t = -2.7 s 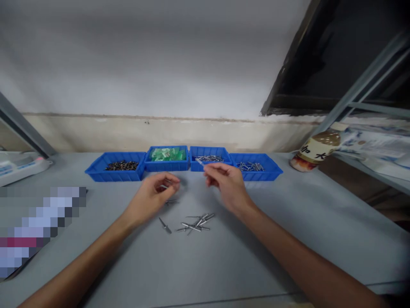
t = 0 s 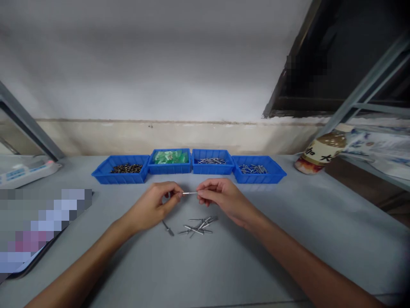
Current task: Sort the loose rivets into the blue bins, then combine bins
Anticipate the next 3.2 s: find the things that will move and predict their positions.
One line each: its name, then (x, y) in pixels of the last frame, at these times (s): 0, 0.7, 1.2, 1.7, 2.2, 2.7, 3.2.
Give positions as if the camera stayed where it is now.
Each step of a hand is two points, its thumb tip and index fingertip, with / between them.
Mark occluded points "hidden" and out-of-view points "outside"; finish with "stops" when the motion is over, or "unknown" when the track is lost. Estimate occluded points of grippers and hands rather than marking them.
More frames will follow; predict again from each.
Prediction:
silver blind rivet: (189, 193) (142, 215) (163, 208) (185, 200) (187, 201) hidden hidden
left hand: (181, 194)/(183, 201) (146, 207)/(128, 213) (154, 202)/(153, 205) (182, 203)/(182, 207) (185, 204)/(187, 205) (174, 200)/(177, 198) (166, 203)/(170, 202)
right hand: (197, 193)/(196, 194) (199, 194)/(195, 195) (198, 201)/(191, 202) (192, 204)/(185, 205) (192, 203)/(187, 205) (239, 157)/(237, 156) (250, 154)/(255, 143)

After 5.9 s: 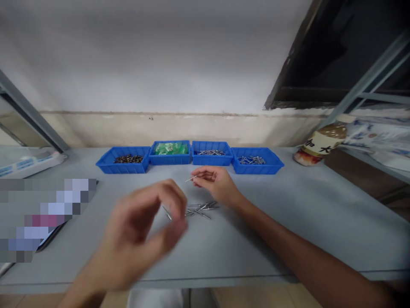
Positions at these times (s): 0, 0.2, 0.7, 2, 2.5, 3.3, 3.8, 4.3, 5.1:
silver blind rivet: (167, 213) (167, 213) (167, 213) (167, 213) (170, 213) (189, 185) (190, 184) (191, 182) (188, 185)
right hand: (194, 180)/(192, 175) (195, 177)/(195, 173) (191, 186)/(192, 182) (253, 138)/(255, 136) (202, 182)/(200, 183) (194, 185)/(191, 185) (196, 183)/(193, 181) (192, 190)/(187, 177) (191, 197)/(182, 179)

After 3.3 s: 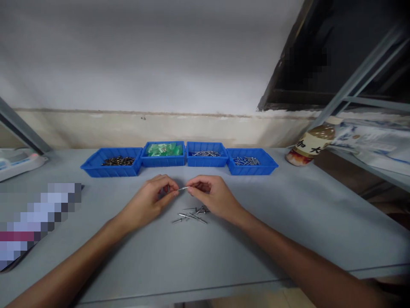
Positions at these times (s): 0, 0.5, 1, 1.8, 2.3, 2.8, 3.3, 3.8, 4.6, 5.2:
silver blind rivet: hidden hidden hidden hidden hidden hidden hidden hidden (177, 187) (204, 148)
left hand: (178, 191)/(178, 193) (180, 193)/(182, 196) (187, 199)/(185, 207) (185, 198)/(185, 207) (185, 208)/(188, 205) (184, 205)/(184, 211) (179, 203)/(184, 207) (181, 205)/(184, 207) (181, 190)/(178, 198) (185, 207)/(186, 207)
right hand: (188, 188)/(185, 188) (190, 186)/(187, 184) (186, 194)/(181, 180) (185, 201)/(176, 182) (207, 147)/(216, 129) (215, 153)/(214, 146) (200, 202)/(196, 207) (196, 203)/(195, 208) (178, 197)/(172, 186) (201, 156)/(202, 141)

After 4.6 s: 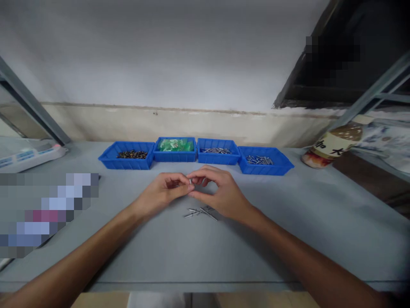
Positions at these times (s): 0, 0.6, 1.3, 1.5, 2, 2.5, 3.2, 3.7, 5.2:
silver blind rivet: (191, 182) (220, 145) hidden hidden hidden hidden hidden hidden hidden
silver blind rivet: hidden (192, 214) (196, 207) (196, 197) (190, 184) (193, 181) hidden hidden hidden
silver blind rivet: hidden hidden hidden (193, 208) (193, 208) (193, 208) (193, 208) (194, 197) hidden
left hand: (195, 186)/(191, 193) (198, 202)/(199, 202) (193, 207)/(194, 209) (193, 198)/(192, 200) (189, 185)/(189, 184) (185, 183)/(187, 183) (191, 208)/(193, 200) (186, 199)/(188, 202) (204, 217)/(210, 210)
right hand: (192, 192)/(187, 180) (216, 153)/(218, 138) (275, 133)/(278, 122) (250, 144)/(248, 137) (199, 186)/(198, 193) (201, 182)/(199, 183) (224, 151)/(217, 155) (201, 184)/(198, 187) (219, 161)/(215, 161)

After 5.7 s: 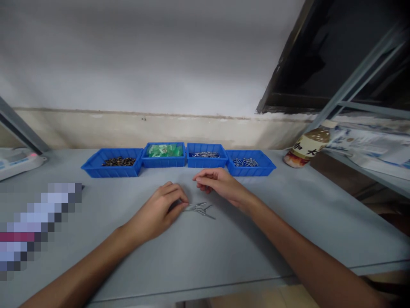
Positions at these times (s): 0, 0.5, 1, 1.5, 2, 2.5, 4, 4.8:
silver blind rivet: (192, 200) (185, 184) (185, 186) (185, 184) (185, 206) (191, 206) (193, 164) hidden
silver blind rivet: hidden hidden hidden hidden hidden hidden (191, 211) (187, 190)
left hand: (186, 202)/(187, 208) (175, 186)/(176, 190) (177, 186)/(179, 188) (176, 185)/(178, 190) (180, 195)/(182, 196) (183, 204)/(183, 210) (186, 190)/(186, 193) (181, 190)/(181, 194)
right hand: (195, 179)/(192, 182) (192, 182)/(190, 188) (192, 184)/(191, 188) (191, 185)/(189, 185) (191, 185)/(189, 187) (190, 190)/(187, 191) (192, 176)/(190, 157) (191, 184)/(187, 190)

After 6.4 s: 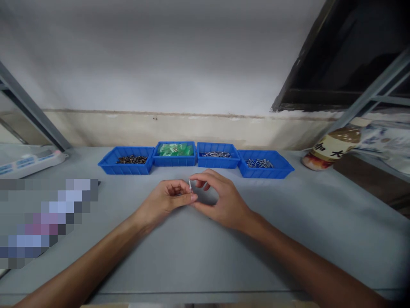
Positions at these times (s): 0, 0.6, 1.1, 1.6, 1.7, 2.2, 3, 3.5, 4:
silver blind rivet: (210, 208) (210, 208) (211, 209) (195, 178) (195, 178) (189, 177) (191, 186) hidden hidden
left hand: (198, 196)/(189, 199) (201, 209)/(205, 205) (201, 207)/(202, 212) (194, 184)/(189, 185) (193, 184)/(190, 184) (195, 185)/(193, 188) (195, 187)/(190, 189) (210, 221)/(210, 218) (207, 215)/(208, 217)
right hand: (193, 201)/(189, 183) (226, 153)/(229, 144) (208, 176)/(204, 173) (206, 176)/(201, 182) (207, 175)/(202, 182) (204, 179)/(197, 179) (197, 185)/(197, 194) (212, 170)/(210, 175) (203, 182)/(202, 185)

